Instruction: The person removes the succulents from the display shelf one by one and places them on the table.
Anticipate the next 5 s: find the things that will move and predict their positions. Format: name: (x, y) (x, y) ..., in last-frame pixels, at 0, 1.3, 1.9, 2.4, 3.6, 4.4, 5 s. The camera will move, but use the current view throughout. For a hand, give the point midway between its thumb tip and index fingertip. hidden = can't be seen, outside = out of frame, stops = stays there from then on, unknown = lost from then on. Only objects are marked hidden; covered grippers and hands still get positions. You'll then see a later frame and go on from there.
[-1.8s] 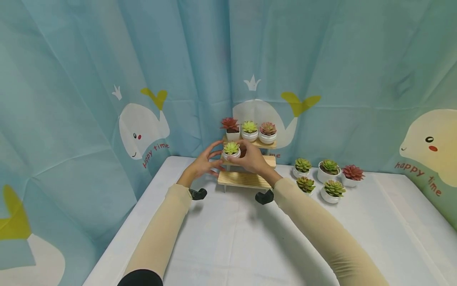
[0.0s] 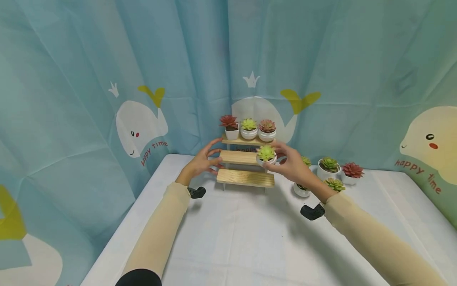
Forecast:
light green succulent in round white pot: (266, 156) (337, 167) (357, 177) (361, 185) (359, 192) stops
right hand: (266, 155) (339, 167) (358, 178) (361, 186) (361, 191) (361, 192) (367, 190)

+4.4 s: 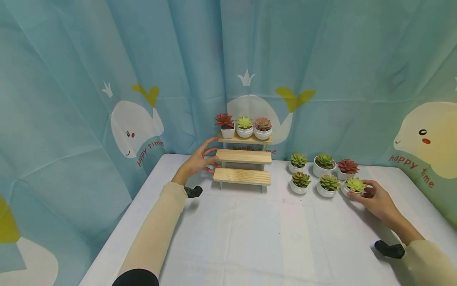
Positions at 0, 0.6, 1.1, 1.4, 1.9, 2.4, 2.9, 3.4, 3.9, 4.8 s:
right hand: (357, 188) (362, 186) (365, 172) (364, 159) (353, 143) (335, 135) (308, 129) (284, 128) (272, 128) (264, 129)

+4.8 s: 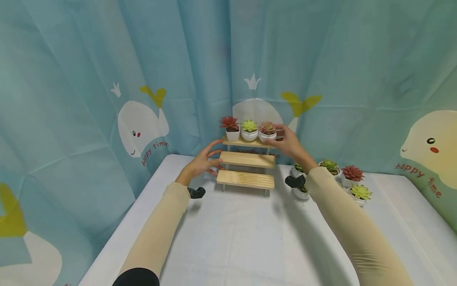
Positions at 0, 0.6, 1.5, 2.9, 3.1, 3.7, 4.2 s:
pink succulent in round white pot: (268, 132) (268, 132) (269, 132) (281, 147) (286, 153) (300, 170) (306, 189)
right hand: (269, 133) (269, 132) (270, 134) (283, 147) (287, 154) (302, 172) (309, 192)

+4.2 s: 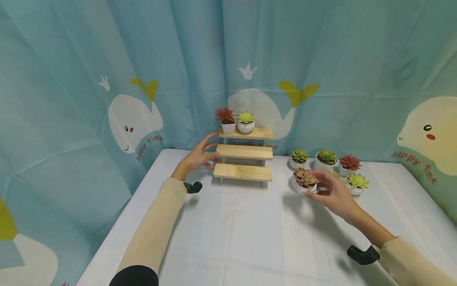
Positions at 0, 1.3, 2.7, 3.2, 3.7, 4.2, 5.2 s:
pink succulent in round white pot: (304, 181) (303, 202) stops
right hand: (307, 184) (306, 203) (305, 203) (309, 197) (311, 182) (314, 159) (294, 139)

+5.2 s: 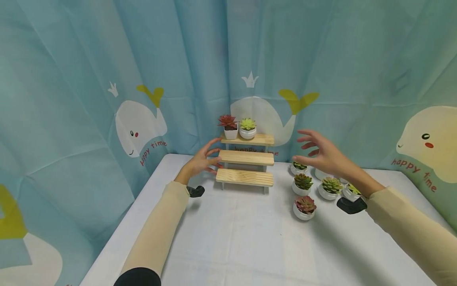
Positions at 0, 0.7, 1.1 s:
right hand: (295, 144) (268, 135) (258, 130)

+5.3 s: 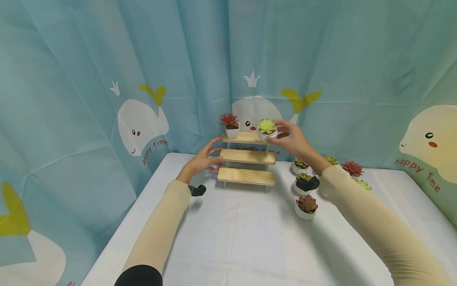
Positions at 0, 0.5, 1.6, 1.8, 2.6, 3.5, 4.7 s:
light green succulent in round white pot: (267, 130) (282, 145) (326, 175) (332, 181) (340, 206) (337, 210) (339, 210)
right hand: (269, 132) (284, 146) (330, 176) (336, 183) (344, 207) (340, 212) (341, 213)

